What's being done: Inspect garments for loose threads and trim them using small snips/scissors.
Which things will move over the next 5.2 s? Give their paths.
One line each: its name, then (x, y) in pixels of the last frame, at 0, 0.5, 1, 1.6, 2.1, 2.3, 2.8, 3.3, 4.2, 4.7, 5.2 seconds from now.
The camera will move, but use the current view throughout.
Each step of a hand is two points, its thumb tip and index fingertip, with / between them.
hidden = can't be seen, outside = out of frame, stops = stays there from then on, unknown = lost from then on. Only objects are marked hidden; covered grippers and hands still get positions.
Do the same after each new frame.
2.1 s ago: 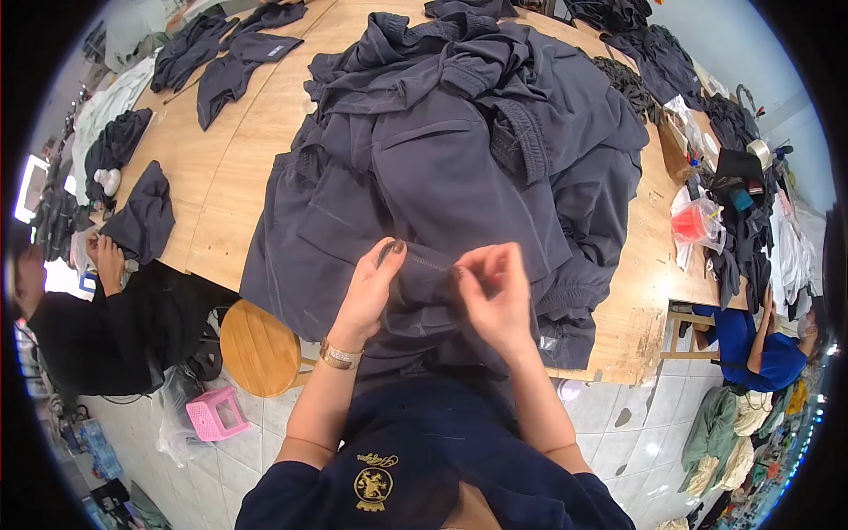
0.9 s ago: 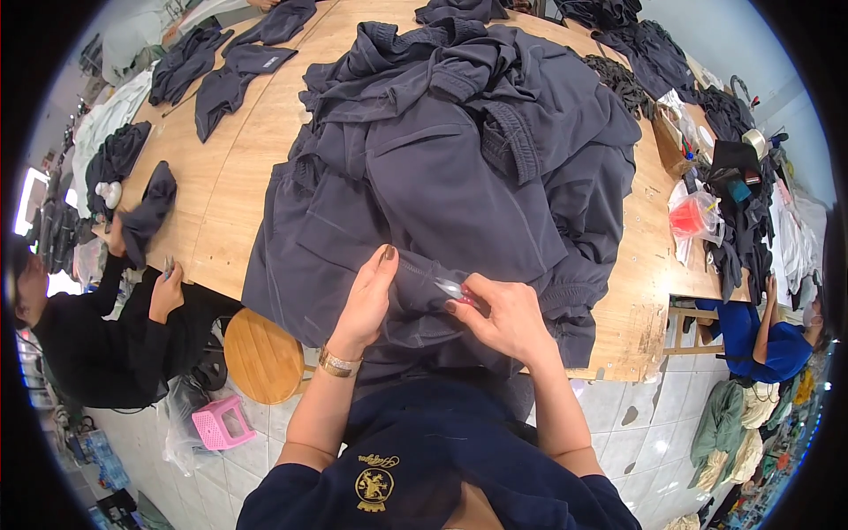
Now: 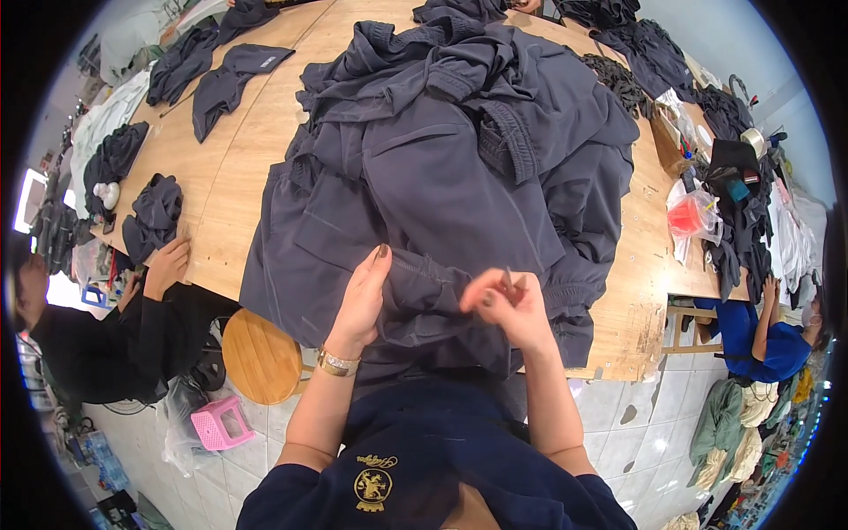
red-handled thread snips: (505, 285) (551, 240) (462, 289) (461, 290) (462, 291) (460, 291) (482, 283) (455, 292) (507, 271) (502, 262) (506, 253)
left hand: (386, 245)/(408, 256) (388, 250)/(406, 258) (383, 247)/(409, 252) (395, 248)/(415, 256) (390, 247)/(413, 252) (391, 249)/(414, 254) (392, 248)/(413, 251) (410, 262)/(407, 272) (405, 275)/(398, 263) (428, 251)/(418, 261) (425, 253)/(436, 246)
right hand: (471, 294)/(464, 293) (518, 237)/(512, 235) (464, 304)/(475, 292) (463, 304)/(472, 286) (462, 307)/(478, 288) (460, 305)/(475, 287) (458, 286)/(465, 268) (447, 283)/(450, 273) (475, 281)/(476, 286) (471, 271)/(472, 279) (480, 262)/(476, 272)

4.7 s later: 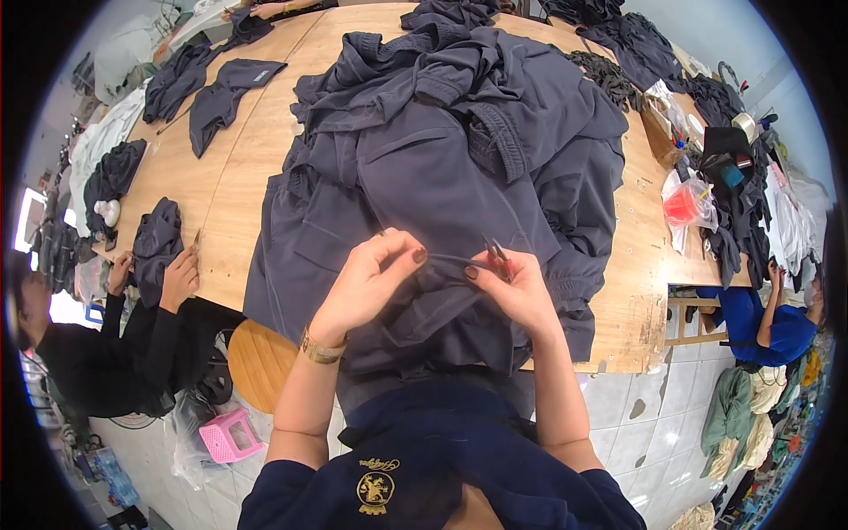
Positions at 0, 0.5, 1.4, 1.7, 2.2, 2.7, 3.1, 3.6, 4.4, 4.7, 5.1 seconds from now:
red-handled thread snips: (498, 260) (502, 251) (477, 309) (473, 308) (474, 307) (471, 305) (475, 308) (501, 282) (495, 271) (494, 295) (503, 265)
left hand: (424, 252)/(416, 262) (422, 254)/(433, 247) (445, 295)/(449, 271) (447, 298)/(448, 272) (447, 298)/(447, 269) (451, 301)/(447, 268) (452, 300)/(444, 267) (436, 288)/(429, 256) (450, 351)/(468, 351) (431, 297)/(439, 294) (420, 280)/(421, 280)
right hand: (469, 270)/(470, 278) (477, 261)/(474, 271) (469, 318)/(481, 322) (464, 316)/(477, 320) (465, 317)/(478, 318) (461, 316)/(479, 315) (464, 316)/(480, 316) (486, 292)/(497, 294) (461, 282)/(483, 278) (458, 294)/(478, 291) (467, 274)/(483, 267)

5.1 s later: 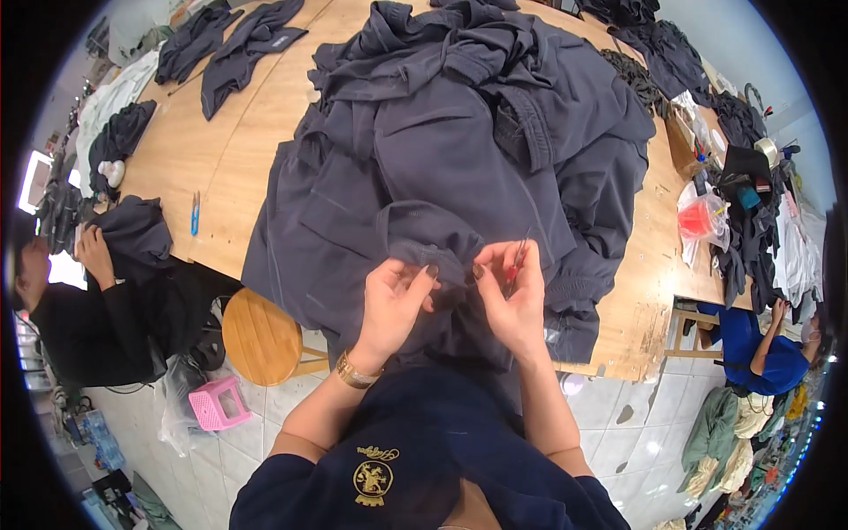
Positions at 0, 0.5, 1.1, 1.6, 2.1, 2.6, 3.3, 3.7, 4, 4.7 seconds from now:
red-handled thread snips: (517, 262) (501, 278) (466, 289) (457, 289) (460, 289) (457, 288) (472, 278) (490, 272) (522, 286) (542, 259)
left hand: (430, 269)/(430, 269) (439, 291)/(442, 283) (417, 275)/(430, 268) (416, 276)/(429, 272) (418, 278)/(431, 272) (433, 289)/(439, 281) (434, 293)/(437, 279) (431, 293)/(430, 280) (395, 281)/(396, 271) (402, 261)/(397, 250)
right hand: (478, 268)/(496, 263) (468, 275)/(487, 267) (456, 301)/(476, 298) (450, 299)/(472, 298) (452, 301)/(473, 298) (452, 301)/(475, 300) (445, 284)/(453, 272) (468, 267)/(471, 260) (499, 278)/(496, 264) (527, 252)/(523, 267)

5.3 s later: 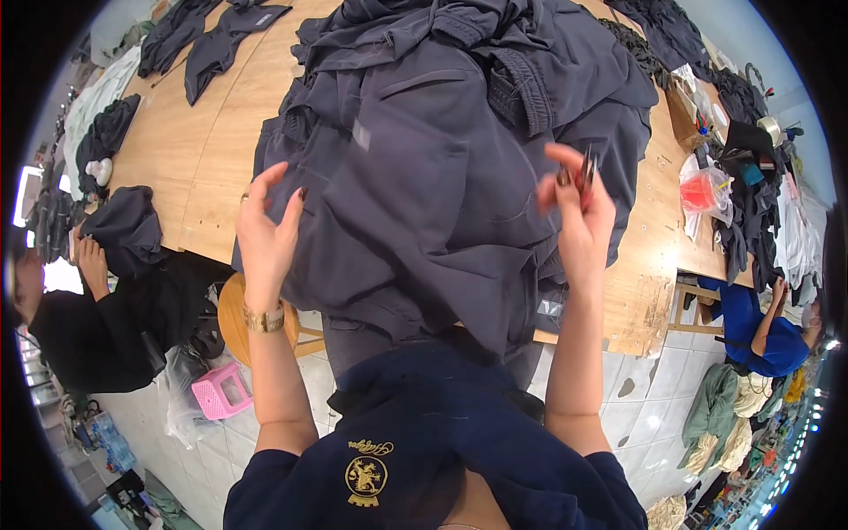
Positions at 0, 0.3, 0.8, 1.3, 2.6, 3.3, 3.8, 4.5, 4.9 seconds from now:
red-handled thread snips: (584, 178) (578, 285) (521, 291) (498, 289) (467, 240) (434, 254) (438, 249) (435, 255) (435, 256)
left hand: (296, 192)/(285, 169) (345, 225)/(343, 213) (510, 367)/(510, 323) (409, 275)/(408, 250) (382, 247)/(382, 234) (381, 251)/(386, 236) stops
right hand: (563, 180)/(550, 153) (552, 276)/(546, 278) (488, 283)/(506, 308) (459, 270)/(463, 277) (452, 259)/(464, 239) (435, 267)/(448, 248) stops

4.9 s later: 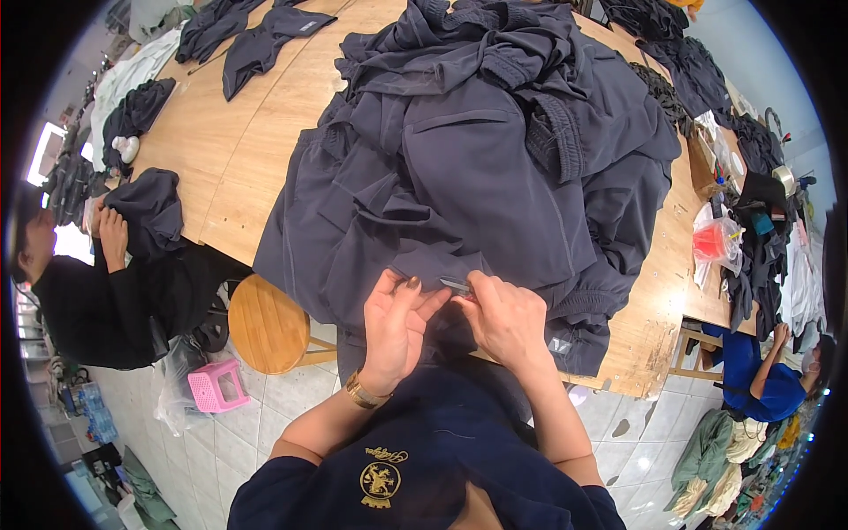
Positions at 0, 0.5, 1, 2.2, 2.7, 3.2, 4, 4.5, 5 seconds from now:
red-handled thread snips: (460, 286) (458, 284) (457, 285) (497, 293) (499, 280) (511, 254) (504, 254) (500, 254) (492, 239)
dark gray pants: (450, 236) (451, 236) (451, 237) (467, 223) (466, 225) (465, 222) (438, 218) (475, 228) (467, 206)
left hand: (410, 281)/(420, 263) (412, 281)/(420, 263) (412, 281)/(419, 263) (440, 283)/(416, 254) (441, 283)/(447, 269) (431, 247)/(438, 256) (293, 309)/(286, 302) (456, 275)/(453, 250) (446, 240)/(438, 215)
right hand: (458, 299)/(475, 282) (455, 298)/(473, 282) (454, 297)/(470, 278) (477, 293)/(481, 284) (483, 278)/(482, 278) (485, 254)/(485, 258) (486, 240)/(478, 238) (500, 259)/(498, 256) (486, 246)/(493, 244)

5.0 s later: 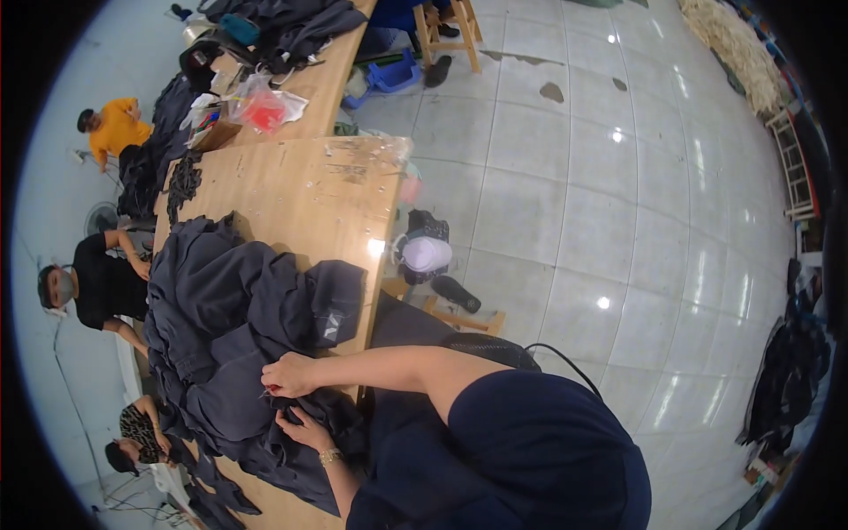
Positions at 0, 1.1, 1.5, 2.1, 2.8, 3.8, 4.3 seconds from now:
red-handled thread snips: (269, 391) (271, 391) (262, 401) (279, 399) (293, 389) (280, 380) (280, 383)
left hand: (291, 407)/(279, 410) (273, 428)/(265, 420) (283, 439)/(279, 433) (311, 413)/(309, 416) (316, 399)/(316, 405) (300, 401)/(301, 403) (301, 405)/(301, 406)

